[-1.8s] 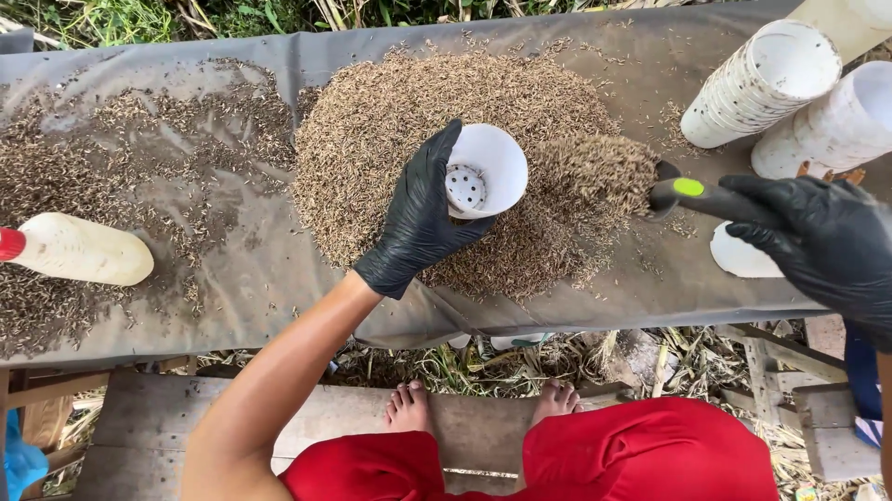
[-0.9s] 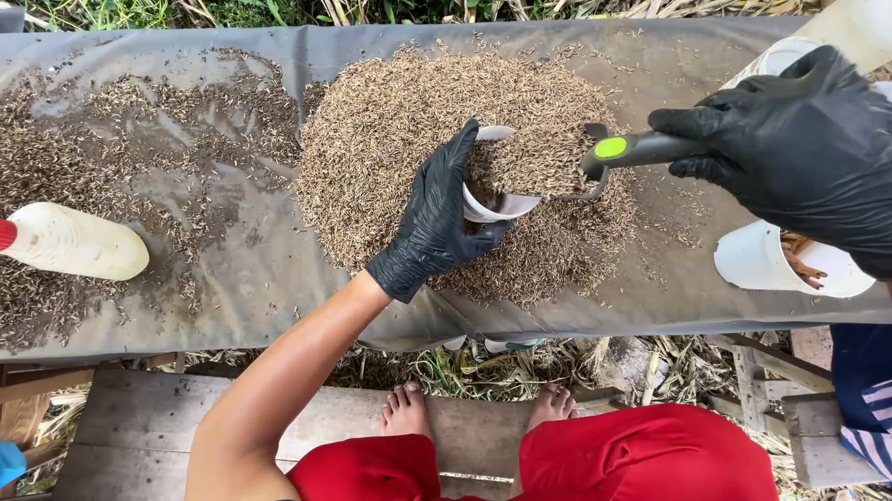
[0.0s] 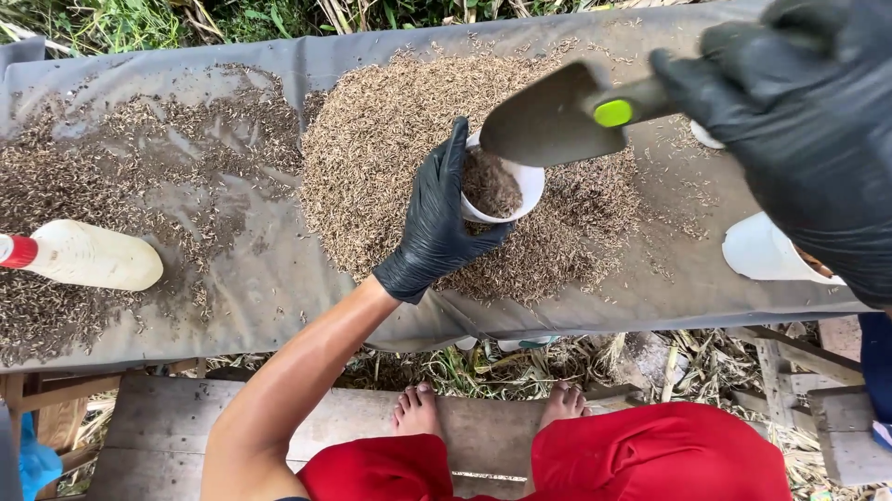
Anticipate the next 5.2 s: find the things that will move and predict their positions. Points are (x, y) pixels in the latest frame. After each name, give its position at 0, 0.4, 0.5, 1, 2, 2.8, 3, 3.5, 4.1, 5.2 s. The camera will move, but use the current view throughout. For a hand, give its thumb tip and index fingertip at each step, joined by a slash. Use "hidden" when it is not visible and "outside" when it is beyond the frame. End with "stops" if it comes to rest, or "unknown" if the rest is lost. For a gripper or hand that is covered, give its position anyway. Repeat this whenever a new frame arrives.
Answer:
white plastic pot with drainage holes: (499, 181) (440, 141) (444, 147) (474, 158) (487, 184) (460, 156) (459, 162) (448, 154) (458, 166) (484, 181)
garden trowel with green-accented handle: (599, 111) (671, 218) (685, 252) (605, 252) (633, 173) (659, 242) (680, 264) (667, 288) (610, 238) (718, 210)
left hand: (511, 221)/(454, 126) (459, 189)/(390, 102) (461, 188)/(388, 103) (487, 202)/(431, 118) (511, 225)/(455, 137) (490, 204)/(418, 117) (486, 207)/(416, 122) (476, 197)/(403, 116) (482, 211)/(418, 125) (498, 229)/(451, 132)
right hand: (674, 61)/(699, 78) (743, 260)/(744, 217) (759, 290)/(761, 246) (656, 280)/(664, 248) (702, 191)/(710, 147) (719, 278)/(739, 240) (737, 309)/(758, 270) (722, 335)/(723, 297) (651, 268)/(665, 243) (797, 243)/(802, 203)

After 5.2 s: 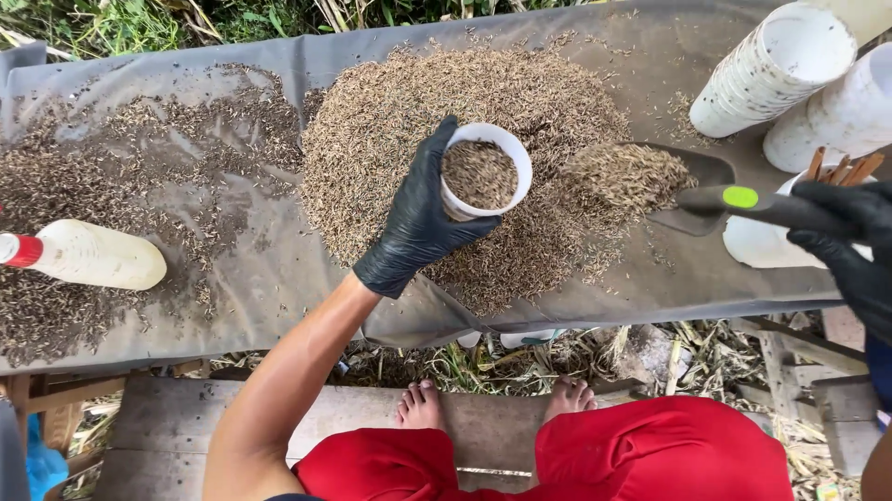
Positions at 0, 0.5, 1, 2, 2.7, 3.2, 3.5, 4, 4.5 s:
white plastic pot with drainage holes: (482, 171) (498, 173) (493, 161) (439, 126) (432, 126) (426, 126) (420, 123) (419, 127) (433, 131)
garden trowel with green-accented handle: (718, 196) (627, 112) (681, 194) (546, 271) (526, 239) (577, 238) (599, 235) (587, 315) (509, 272)
left hand: (497, 219)/(448, 122) (520, 218)/(463, 128) (514, 200)/(449, 113) (460, 171)/(389, 83) (454, 166)/(383, 77) (447, 170)/(375, 81) (442, 167)/(369, 79) (441, 167)/(367, 85) (453, 173)/(382, 88)
right hand: (797, 227)/(801, 187) (734, 105)/(742, 100) (753, 236)/(759, 199) (605, 267)/(585, 251) (579, 240)/(573, 224) (641, 251)/(629, 226) (659, 254)/(644, 232) (666, 318)/(638, 287) (559, 286)/(551, 255)

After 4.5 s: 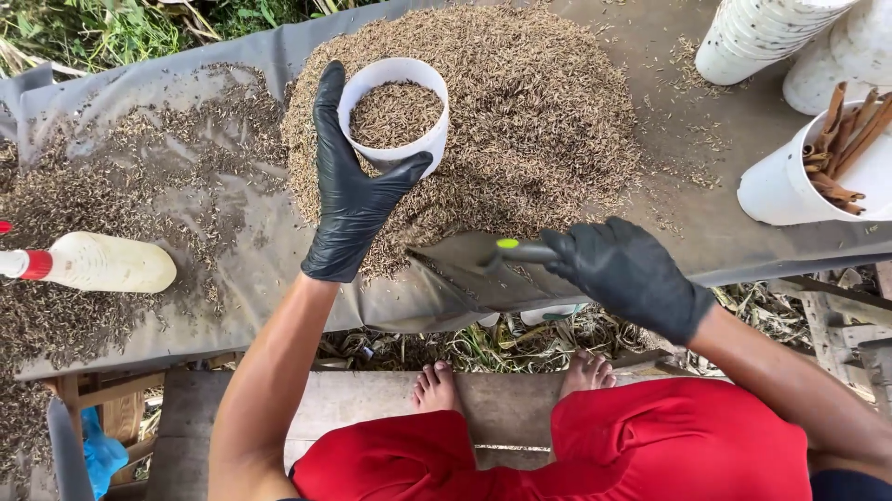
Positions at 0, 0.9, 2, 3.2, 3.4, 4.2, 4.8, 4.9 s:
garden trowel with green-accented handle: (496, 250) (508, 233) (589, 225) (572, 219) (625, 162) (651, 222) (644, 290) (633, 281)
right hand: (550, 261)/(539, 230) (567, 238)/(555, 211) (651, 230)/(639, 211) (638, 222)/(632, 200) (704, 194)/(689, 183) (727, 246)/(715, 221) (731, 302)/(702, 265) (721, 290)/(685, 259)

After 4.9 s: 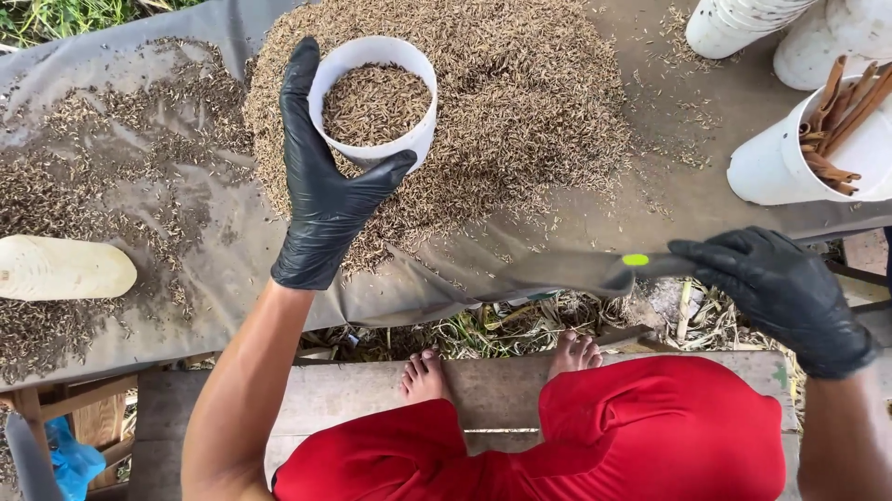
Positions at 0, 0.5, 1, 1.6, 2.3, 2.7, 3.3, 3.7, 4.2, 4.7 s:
white plastic pot with drainage holes: (374, 100) (367, 99) (366, 97) (375, 100) (356, 100) (364, 101) (354, 99) (355, 98) (372, 97) (370, 95)
garden trowel with green-accented handle: (623, 266) (636, 161) (651, 277) (550, 231) (603, 289) (521, 246) (588, 203) (574, 285) (555, 279) (553, 276)
left hand: (406, 149)/(309, 52) (401, 149)/(299, 53) (400, 144)/(296, 52) (409, 149)/(304, 50) (394, 150)/(280, 54) (404, 150)/(288, 53) (394, 148)/(275, 50) (396, 145)/(286, 52) (410, 144)/(298, 53) (407, 144)/(293, 48)
right hand: (711, 273)/(677, 242) (710, 194)/(697, 177) (738, 307)/(721, 261) (624, 251)/(610, 218) (695, 306)/(667, 263) (598, 251)/(567, 225) (660, 224)/(644, 193) (670, 289)/(628, 260) (660, 271)/(609, 258) (662, 263)/(600, 259)

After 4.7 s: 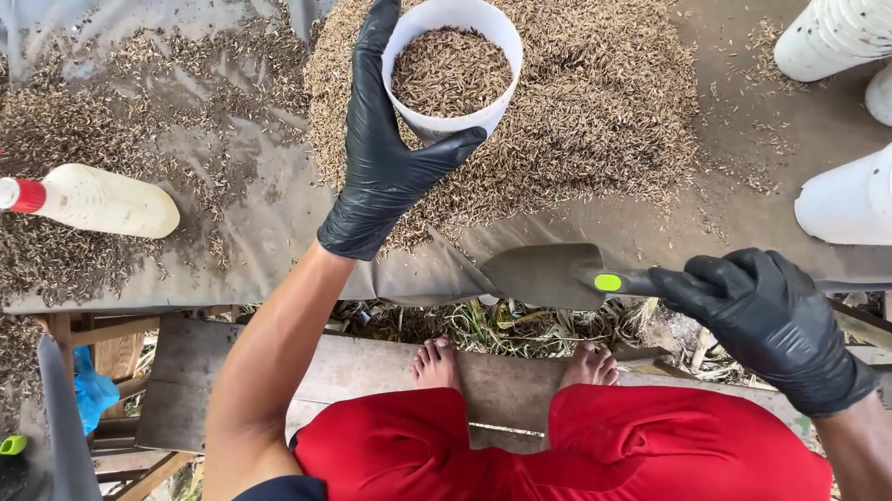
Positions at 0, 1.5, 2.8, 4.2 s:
white plastic pot with drainage holes: (452, 67) (377, 41) (420, 96) (577, 229)
garden trowel with green-accented handle: (594, 281) (601, 268) (657, 255) (751, 112)
left hand: (477, 123)/(386, 7) (418, 82)/outside (464, 158)/outside (590, 290)/(593, 162)
right hand: (712, 284)/(649, 271) (685, 295)/(662, 253) (750, 286)/(722, 261) (756, 187)/(769, 175)

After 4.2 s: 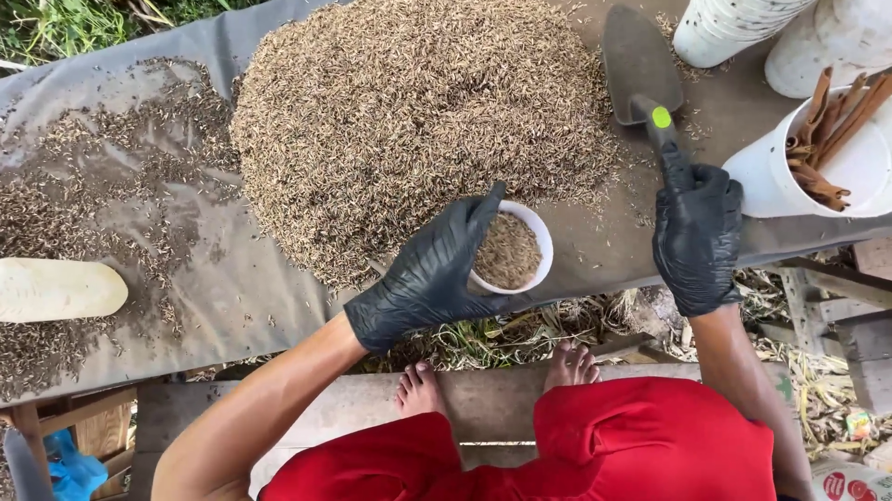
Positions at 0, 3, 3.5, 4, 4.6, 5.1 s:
white plastic pot with drainage holes: (506, 248) (503, 247) (503, 247) (503, 247) (504, 245) (475, 239)
long brown bark stick: hidden hidden (844, 121) outside (521, 153) (495, 218)
left hand: (526, 306)/(501, 184) outside outside outside (522, 302)/(492, 192) (478, 293)/(449, 191)
right hand: (674, 180)/(682, 166) outside (870, 93)/(885, 67) outside (537, 111)/(522, 109) (496, 189)/(506, 191)

